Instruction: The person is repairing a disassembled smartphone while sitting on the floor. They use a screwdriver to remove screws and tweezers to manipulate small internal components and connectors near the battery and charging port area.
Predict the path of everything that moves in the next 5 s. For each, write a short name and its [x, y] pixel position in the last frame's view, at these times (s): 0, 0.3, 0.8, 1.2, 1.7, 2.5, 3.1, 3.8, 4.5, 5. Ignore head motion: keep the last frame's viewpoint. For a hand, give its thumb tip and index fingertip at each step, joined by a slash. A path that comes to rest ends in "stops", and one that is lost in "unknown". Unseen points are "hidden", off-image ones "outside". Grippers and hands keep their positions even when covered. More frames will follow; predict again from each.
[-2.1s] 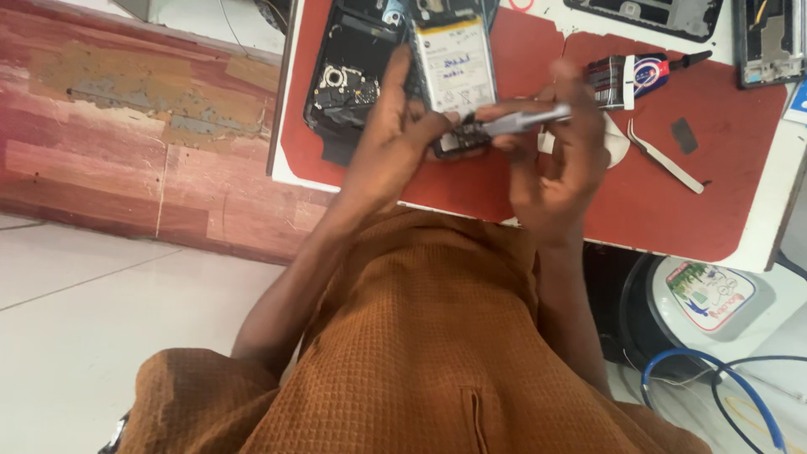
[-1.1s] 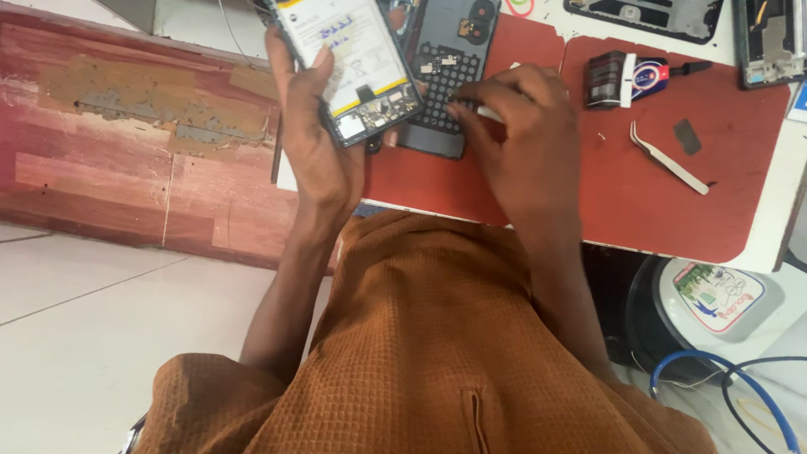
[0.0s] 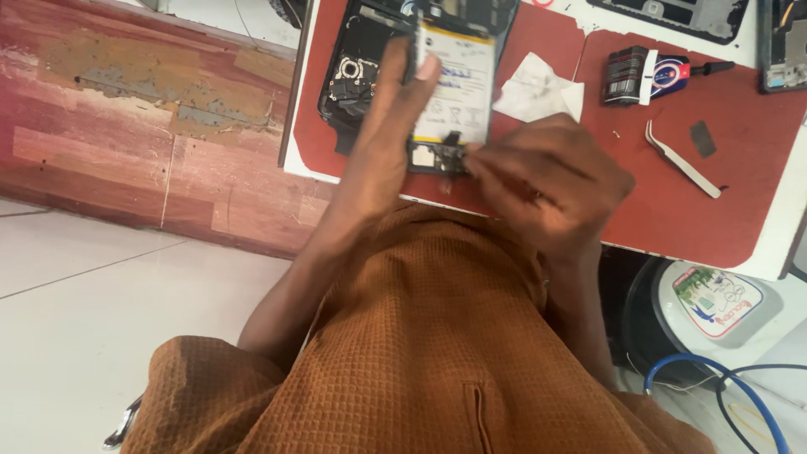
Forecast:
opened smartphone with white battery: [454, 76] [475, 90] [476, 91] [481, 88] [489, 91] [487, 86] [489, 79] [500, 86] [523, 90] [531, 96]
left hand: [420, 78]/[427, 46] [446, 86]/[450, 46] [450, 89]/[454, 43] [464, 100]/[460, 57] [474, 103]/[474, 67] [480, 109]/[470, 65] [490, 119]/[465, 65] [489, 123]/[468, 61] [506, 188]/[475, 60] [511, 188]/[488, 65]
right hand: [471, 153]/[483, 145] [458, 169]/[471, 160] [480, 169]/[497, 151] [482, 172]/[503, 144] [489, 180]/[528, 101] [500, 174]/[510, 156] [506, 159]/[517, 156] [521, 165]/[552, 104] [516, 166]/[552, 95] [520, 174]/[562, 111]

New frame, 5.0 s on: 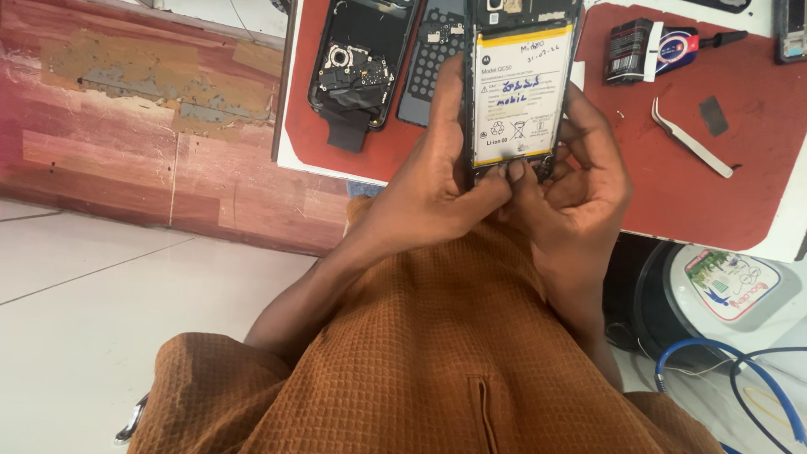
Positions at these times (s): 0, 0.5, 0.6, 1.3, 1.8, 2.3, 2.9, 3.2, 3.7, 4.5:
opened smartphone with white battery: [520, 79] [527, 81] [526, 79] [527, 83] [525, 80] [537, 84] [535, 83] [529, 80] [514, 76] [515, 72]
left hand: [502, 176]/[474, 49] [503, 176]/[479, 49] [501, 177]/[480, 48] [499, 181]/[480, 48] [499, 178]/[475, 51] [501, 183]/[484, 54] [506, 183]/[488, 57] [501, 174]/[469, 51] [492, 167]/[470, 42] [492, 142]/[475, 41]
right hand: [511, 161]/[553, 95] [516, 161]/[564, 95] [515, 160]/[564, 96] [516, 162]/[566, 100] [518, 168]/[566, 100] [519, 164]/[575, 100] [527, 169]/[576, 95] [532, 169]/[575, 93] [530, 166]/[570, 93] [523, 167]/[560, 116]

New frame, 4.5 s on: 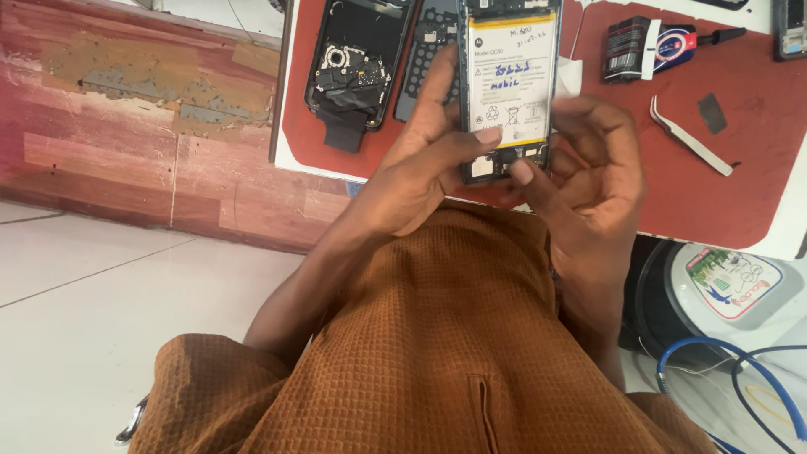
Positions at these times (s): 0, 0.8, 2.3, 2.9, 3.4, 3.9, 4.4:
opened smartphone with white battery: [509, 69] [494, 58] [472, 82] [466, 84] [468, 67] [373, 19] [337, 8]
left hand: [487, 141]/[468, 39] [515, 148]/[394, 31] [531, 151]/[454, 45] [524, 154]/[456, 62] [519, 136]/[416, 41] [437, 93]/outside [403, 78]/outside
right hand: [518, 166]/[555, 114] [557, 155]/[572, 106] [551, 157]/[566, 117] [553, 156]/[564, 113] [542, 135]/[547, 102] [708, 99]/[728, 76] [661, 122]/[678, 95]

